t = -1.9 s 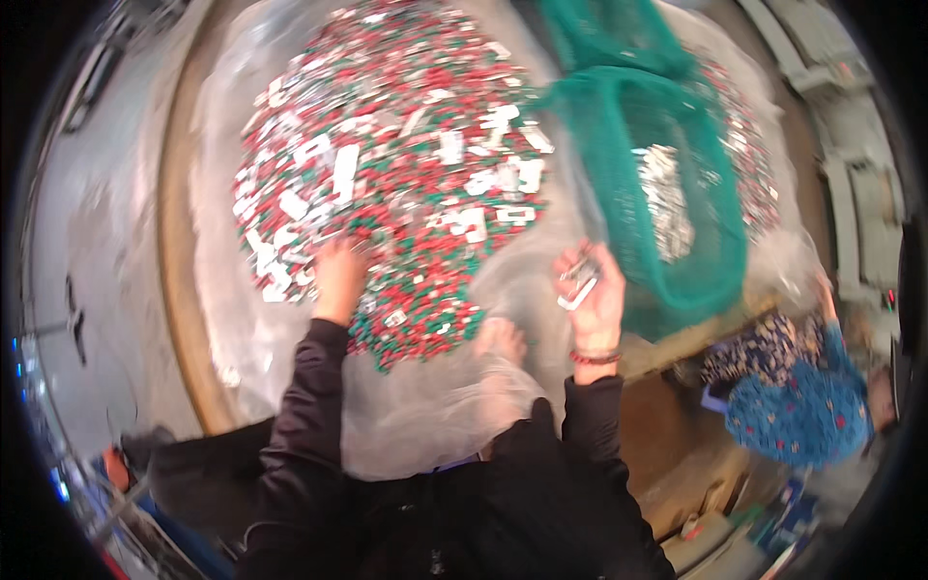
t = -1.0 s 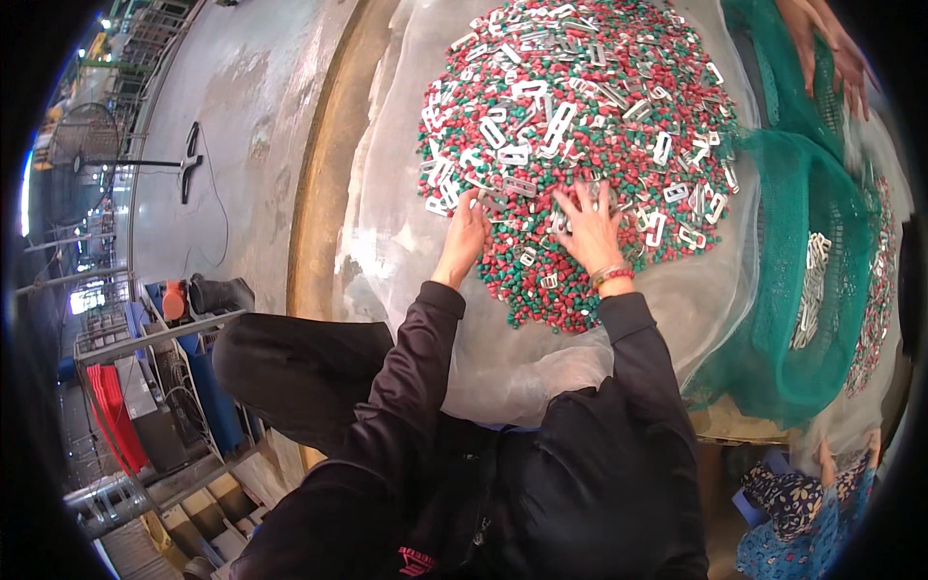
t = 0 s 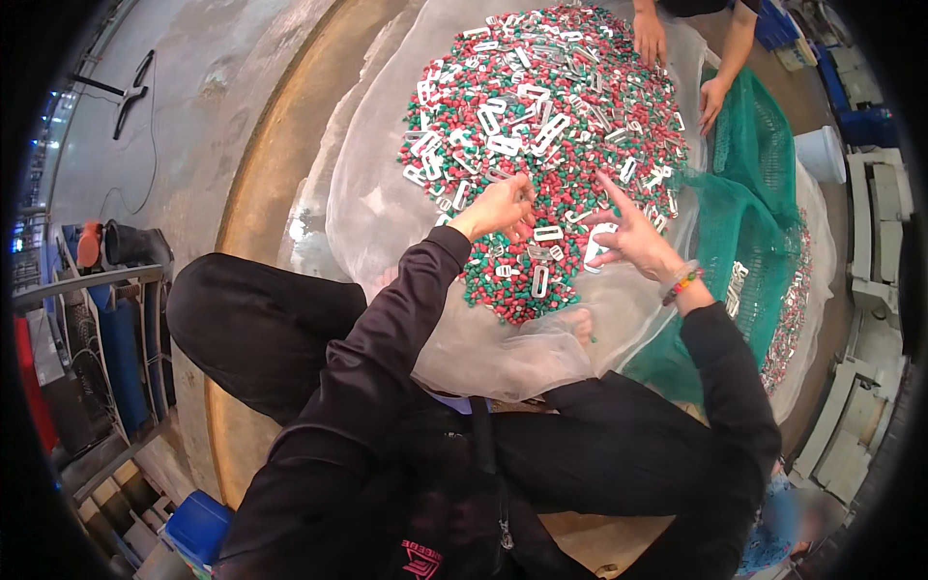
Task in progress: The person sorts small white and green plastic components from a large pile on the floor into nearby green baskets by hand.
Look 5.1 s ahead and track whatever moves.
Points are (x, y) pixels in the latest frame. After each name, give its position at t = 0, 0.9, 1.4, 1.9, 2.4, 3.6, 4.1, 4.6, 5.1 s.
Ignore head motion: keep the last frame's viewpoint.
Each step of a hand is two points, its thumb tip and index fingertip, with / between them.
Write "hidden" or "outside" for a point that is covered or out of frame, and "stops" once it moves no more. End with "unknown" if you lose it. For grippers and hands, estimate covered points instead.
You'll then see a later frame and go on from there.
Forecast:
bunch of silver-white buckles: (599, 245) (570, 260) (540, 253) (573, 286) (550, 261) (532, 248) (580, 278) (571, 260) hidden
left hand: (530, 205)/(530, 209) (539, 236)/(517, 224) (517, 236)/(513, 227) (540, 255)/(534, 242) (473, 210)/(467, 203) (510, 184)/(514, 190) (520, 234)/(517, 233) (539, 210)/(536, 218) (581, 259)/(582, 246)
right hand: (597, 240)/(603, 177) (575, 255)/(573, 247) (531, 262)/(548, 248) (586, 261)/(575, 260) (539, 260)/(548, 261) (527, 249)/(533, 245) (597, 258)/(589, 250) (575, 245)/(570, 236) (594, 243)/(568, 221)

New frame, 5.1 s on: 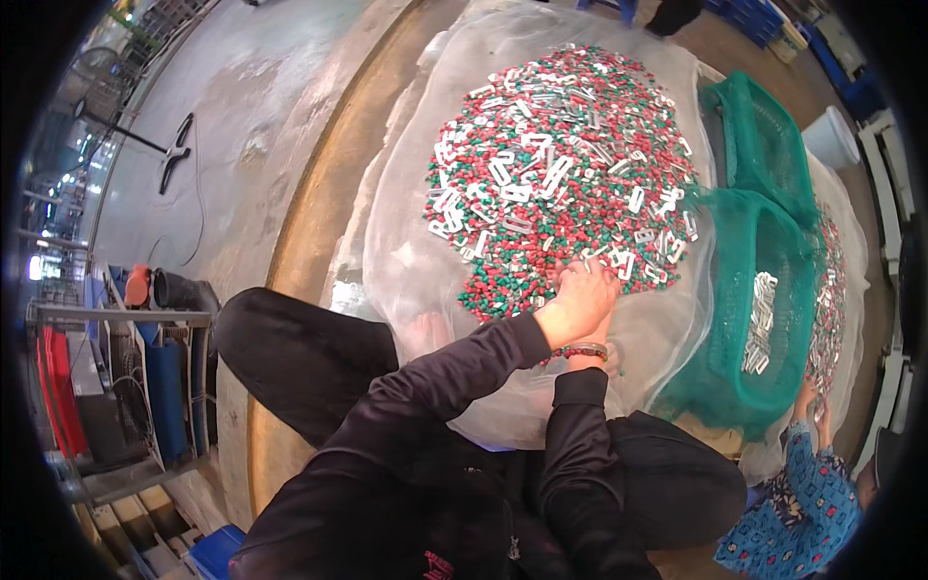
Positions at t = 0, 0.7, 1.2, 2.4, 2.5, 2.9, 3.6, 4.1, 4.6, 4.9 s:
bunch of silver-white buckles: hidden hidden hidden (558, 289) (566, 287) (584, 279) (570, 273) (559, 270) (570, 266) (569, 269)
left hand: (597, 293)/(597, 281) (500, 232)/(505, 223) (468, 255)/(463, 253) (514, 227)/(520, 218) (523, 237)/(527, 215) (544, 276)/(542, 258) (565, 270)/(548, 269) (557, 257)/(543, 248) (557, 239)/(542, 248) (553, 246)/(548, 252)
right hand: (609, 276)/(582, 259) (690, 246)/(687, 233) (526, 233)/(519, 192) (567, 278)/(567, 274) (576, 280)/(575, 275) (592, 274)/(588, 274) (570, 254)/(567, 259) (566, 246)/(561, 259) (571, 237)/(567, 249) (575, 240)/(571, 250)

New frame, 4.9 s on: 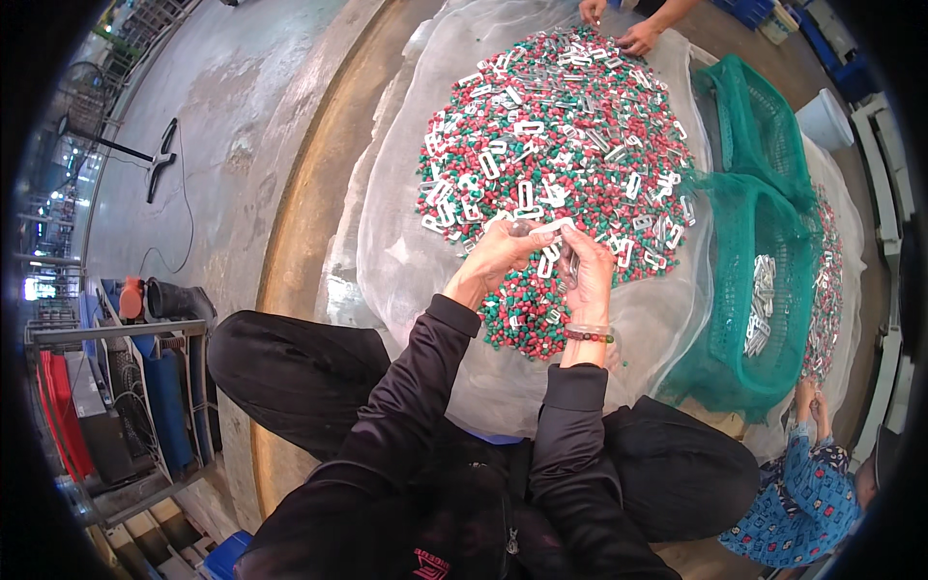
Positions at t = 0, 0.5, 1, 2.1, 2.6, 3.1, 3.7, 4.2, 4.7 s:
bunch of silver-white buckles: (567, 258) (564, 264) (595, 269) (575, 269) (574, 256) (587, 278) (596, 277) (786, 299) hidden
left hand: (550, 234)/(544, 240) (542, 233)/(541, 239) (533, 247)/(533, 236) (542, 270)/(532, 261) (495, 221)/(497, 215) (513, 231)/(513, 240) (615, 243)/(601, 225) (500, 333)/(499, 330) (513, 296)/(504, 292)
right hand: (572, 228)/(568, 239) (568, 232)/(558, 239) (607, 249)/(600, 258) (568, 271)/(576, 264) (575, 254)/(584, 239) (590, 265)/(590, 250) (617, 257)/(609, 247) (805, 314)/(788, 289) (559, 295)/(562, 285)

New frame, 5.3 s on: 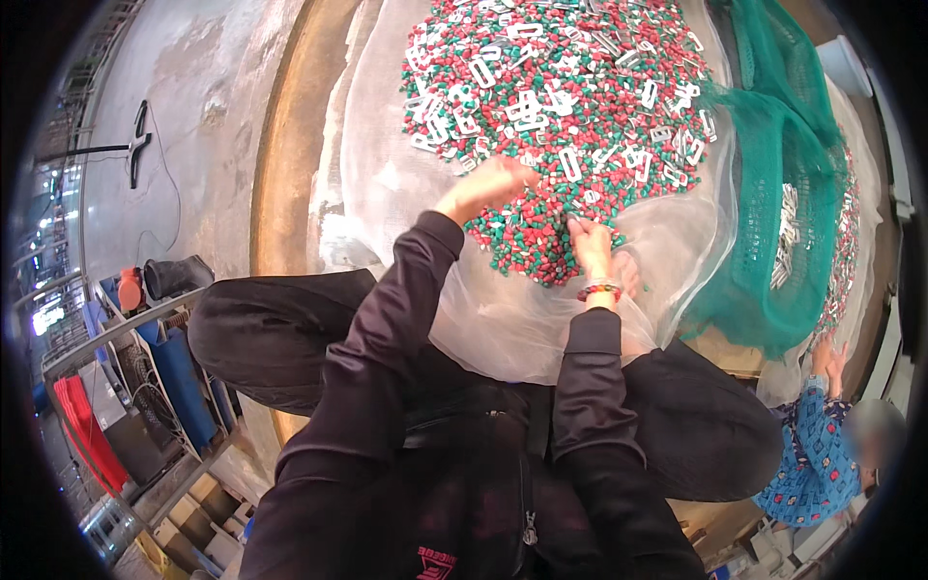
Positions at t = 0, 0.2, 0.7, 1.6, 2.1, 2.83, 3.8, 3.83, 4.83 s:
left hand: (531, 184)/(530, 188) (510, 224)/(498, 217) (489, 146)/(493, 155) (551, 141)/(557, 149) (585, 205)/(574, 199) (534, 181)/(524, 180) (519, 223)/(506, 216) (518, 218)/(506, 212) (517, 142)/(519, 150)
right hand: (571, 223)/(572, 224) (605, 204)/(597, 200) (561, 202)/(564, 196) (623, 201)/(630, 207) (594, 225)/(602, 231) (606, 223)/(612, 226) (555, 215)/(553, 204) (553, 214)/(553, 204) (666, 169)/(652, 181)

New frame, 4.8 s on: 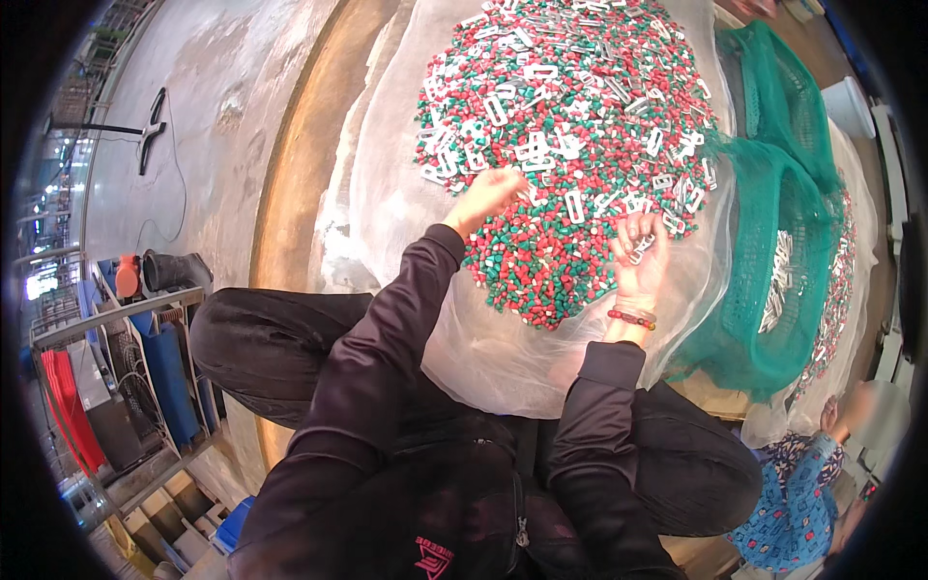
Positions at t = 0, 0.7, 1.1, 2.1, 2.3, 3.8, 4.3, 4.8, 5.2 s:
handful of small silver buckles: (641, 248) (617, 275) (608, 274) (588, 257) (605, 260) (578, 249) (803, 156) hidden hidden
left hand: (519, 183)/(520, 191) (551, 201)/(541, 185) (570, 205)/(564, 189) (472, 198)/(464, 187) (479, 197)/(478, 178) (597, 203)/(605, 182) (558, 200)/(559, 183) (572, 272)/(585, 266) (536, 280)/(545, 273)
right hand: (661, 218)/(646, 230) (637, 253)/(635, 261) (629, 250)/(627, 257) (606, 227)/(598, 243) (619, 234)/(612, 250) (602, 234)/(585, 219) (816, 190)/(793, 158) (665, 231)/(662, 223) (590, 275)/(598, 268)

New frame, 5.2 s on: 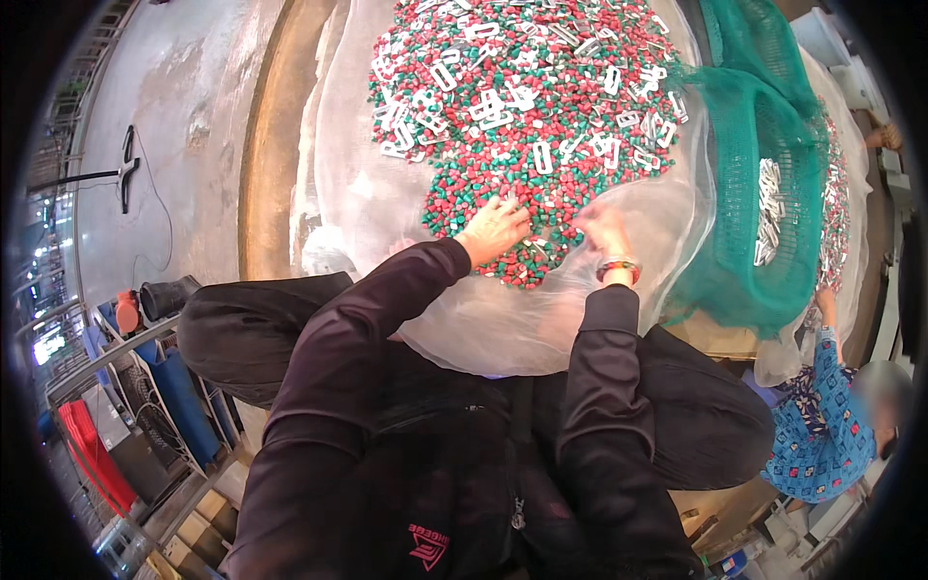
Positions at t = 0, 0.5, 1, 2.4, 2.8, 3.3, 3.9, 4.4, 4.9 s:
bunch of silver-white buckles: hidden (540, 226) (556, 204) (565, 201) (563, 184) (552, 181) (547, 201) (544, 207) (558, 184)
left hand: (516, 236)/(524, 228) (497, 207)/(501, 190) (510, 204)/(506, 195) (529, 183)/(520, 192) (521, 177)/(515, 186) (514, 173)/(517, 177) (523, 169)/(529, 169) (530, 187)/(531, 174) (508, 164)/(505, 132)
right hand: (571, 224)/(579, 216) (531, 237)/(541, 225) (559, 201)/(557, 185) (553, 177)/(550, 177) (548, 170)/(544, 170) (537, 168)/(532, 168) (545, 162)/(538, 154) (542, 172)/(531, 168) (564, 141)/(556, 127)

